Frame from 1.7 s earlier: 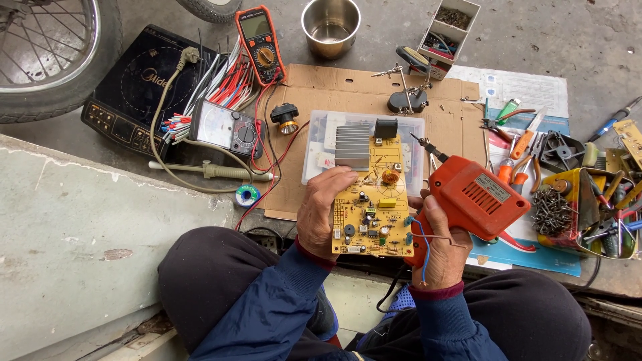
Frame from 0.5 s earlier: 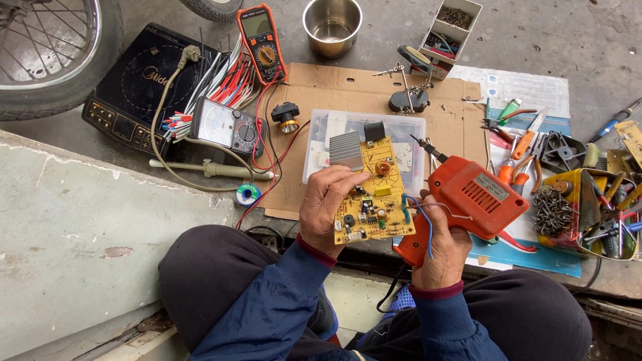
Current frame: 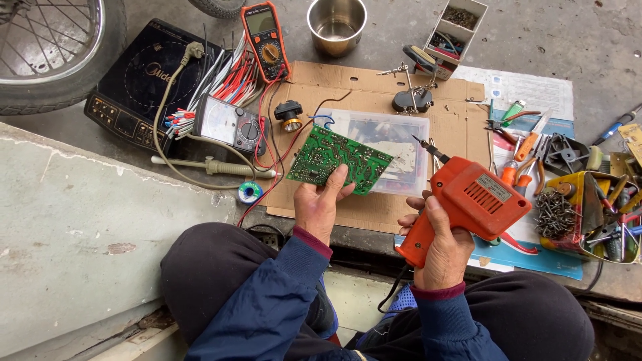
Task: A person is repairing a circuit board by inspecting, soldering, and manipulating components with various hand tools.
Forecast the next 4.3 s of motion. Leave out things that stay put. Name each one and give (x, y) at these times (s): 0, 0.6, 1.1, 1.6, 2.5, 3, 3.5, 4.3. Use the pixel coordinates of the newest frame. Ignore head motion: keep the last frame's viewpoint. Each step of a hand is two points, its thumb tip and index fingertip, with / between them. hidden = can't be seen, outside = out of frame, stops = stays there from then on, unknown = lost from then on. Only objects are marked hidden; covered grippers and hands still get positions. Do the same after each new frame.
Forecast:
orange soldering gun: (471, 199) (469, 197) (463, 197) (440, 207) (415, 215) stops
right hand: (433, 199)/(431, 194) (430, 198)/(428, 193) (422, 199)/(422, 193) (397, 218)/(403, 207) (378, 234)/(392, 214) stops

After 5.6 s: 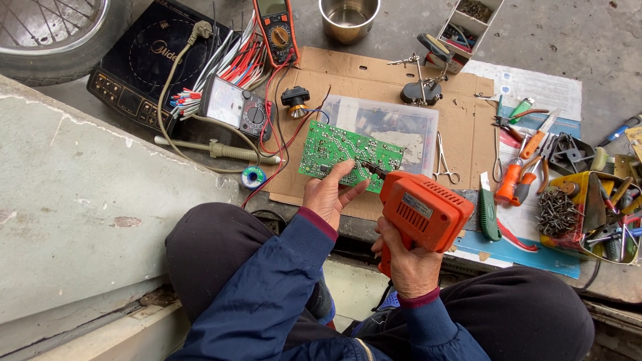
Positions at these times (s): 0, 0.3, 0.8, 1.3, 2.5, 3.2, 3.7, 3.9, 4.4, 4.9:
yellow and green circuit board: (351, 156) (351, 158) (350, 155) (351, 155) (350, 153) (336, 151) (364, 159) (375, 163) (385, 174) (375, 169)
orange soldering gun: (421, 211) (432, 212) (431, 212) (430, 212) (429, 211) (459, 195) (414, 138) (419, 142) stops
left hand: (349, 164)/(348, 163) (349, 165)/(348, 163) (350, 165)/(349, 159) (353, 166)/(349, 157) (352, 164)/(349, 157) (345, 158)/(328, 148) (364, 169)/(346, 153) (374, 170)/(364, 159) (382, 183)/(379, 170) (369, 175)/(375, 161)
right hand: (385, 227)/(399, 208) (392, 225)/(409, 207) (392, 226)/(405, 210) (392, 226)/(403, 212) (390, 225)/(402, 212) (425, 196)/(417, 195) (390, 137)/(390, 167) (424, 151)/(423, 166) (432, 197)/(410, 183) (424, 206)/(408, 179)

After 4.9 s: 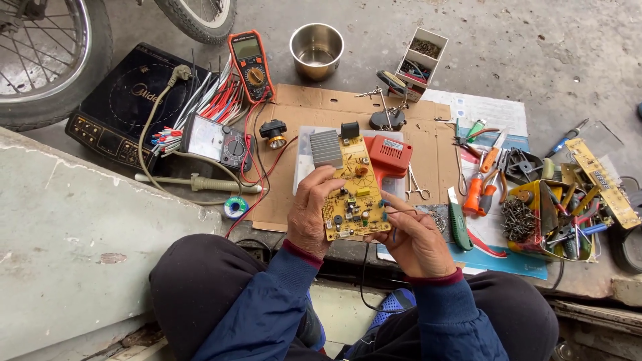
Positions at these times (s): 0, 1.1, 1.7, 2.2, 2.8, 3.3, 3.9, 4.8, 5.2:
yellow and green circuit board: (349, 185) (344, 176) (325, 171) (324, 175) (327, 177) (323, 183) stops
steel ring-handled forceps: (413, 180) (413, 180) (413, 180) (413, 180) (413, 180) (413, 180) (436, 166) (439, 161) (432, 148)
left hand: (343, 190)/(348, 176) (335, 175)/(334, 172) (322, 174)/(318, 169) (319, 174)/(316, 167) (321, 176)/(320, 171) (317, 181)/(313, 167) (319, 181)/(316, 173) stops
right hand: (396, 215)/(380, 191) (422, 194)/(409, 188) (439, 184)/(442, 182) (418, 198)/(427, 191) (422, 190)/(426, 191) (416, 193)/(421, 195) (432, 193)/(435, 192) (423, 193)/(434, 189) (430, 186)/(434, 187)

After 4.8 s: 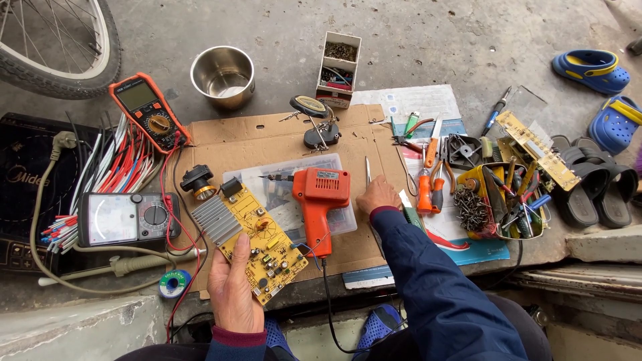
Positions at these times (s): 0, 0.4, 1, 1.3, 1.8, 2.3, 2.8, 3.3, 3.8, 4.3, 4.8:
yellow and green circuit board: (251, 241) (252, 240) (254, 239) (260, 240) (283, 238) (280, 238) (273, 241) (269, 245) (242, 249) (263, 245) (262, 247)
steel ring-handled forceps: (368, 174) (358, 165) (356, 164) (380, 170) (351, 224) (296, 324) (285, 340) (288, 342) (313, 300) outside (265, 353)
left hand: (243, 243)/(238, 227) (243, 242)/(239, 227) (238, 239)/(242, 229) (239, 235)/(249, 223) (269, 232)/(275, 217) (260, 241)/(270, 226) (252, 246)/(261, 229) (252, 240)/(255, 225) (227, 255)/(238, 242) (248, 252)/(252, 243) (258, 260)/(256, 244)
right hand: (367, 196)/(377, 189) (372, 189)/(375, 188) (358, 172)/(361, 178) (386, 154)/(388, 156) (306, 235)/(301, 235) (320, 292)/(312, 294) (318, 303)/(306, 313) (301, 319)/(303, 319) (330, 305)/(306, 301) outside (305, 345)/(282, 353)

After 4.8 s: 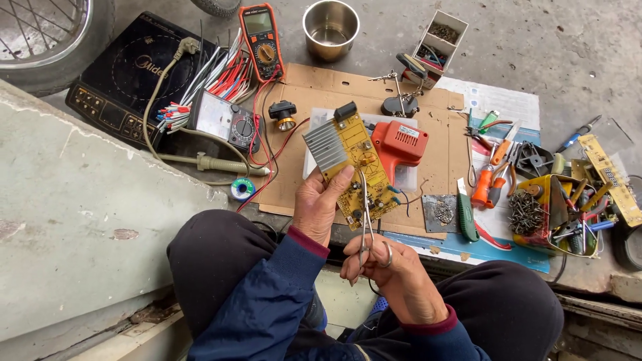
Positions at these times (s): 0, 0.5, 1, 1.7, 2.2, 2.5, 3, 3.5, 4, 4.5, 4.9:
right hand: (377, 243)/(348, 250) (372, 246)/(345, 249) (369, 250)/(341, 250) (366, 248)/(340, 248) (359, 252)/(338, 248) (362, 250)/(338, 247) (391, 244)/(350, 247) (412, 232)/(372, 242) (417, 221)/(376, 236) (402, 231)/(357, 245) (390, 234)/(351, 244)

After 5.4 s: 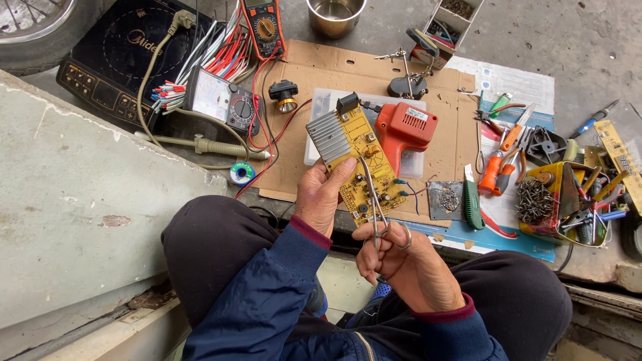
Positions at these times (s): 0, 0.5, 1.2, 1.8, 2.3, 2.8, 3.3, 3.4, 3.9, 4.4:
yellow and green circuit board: (357, 160) (357, 157) (359, 159) (358, 160) (359, 165) (361, 172) (358, 172) (357, 172) (358, 174) (354, 170)
steel ring-handled forceps: (374, 199) (382, 196) (384, 196) (382, 196) (518, 182) (475, 180) (444, 177) (444, 179) (443, 178) (454, 184)
right hand: (397, 225)/(357, 234) (423, 213)/(379, 232) (425, 213)/(381, 230) (422, 213)/(377, 226) (525, 219)/(482, 213) (433, 194)/(437, 186) (398, 203)/(401, 185) (399, 204)/(402, 185) (395, 204)/(401, 185) (414, 199)/(419, 183)

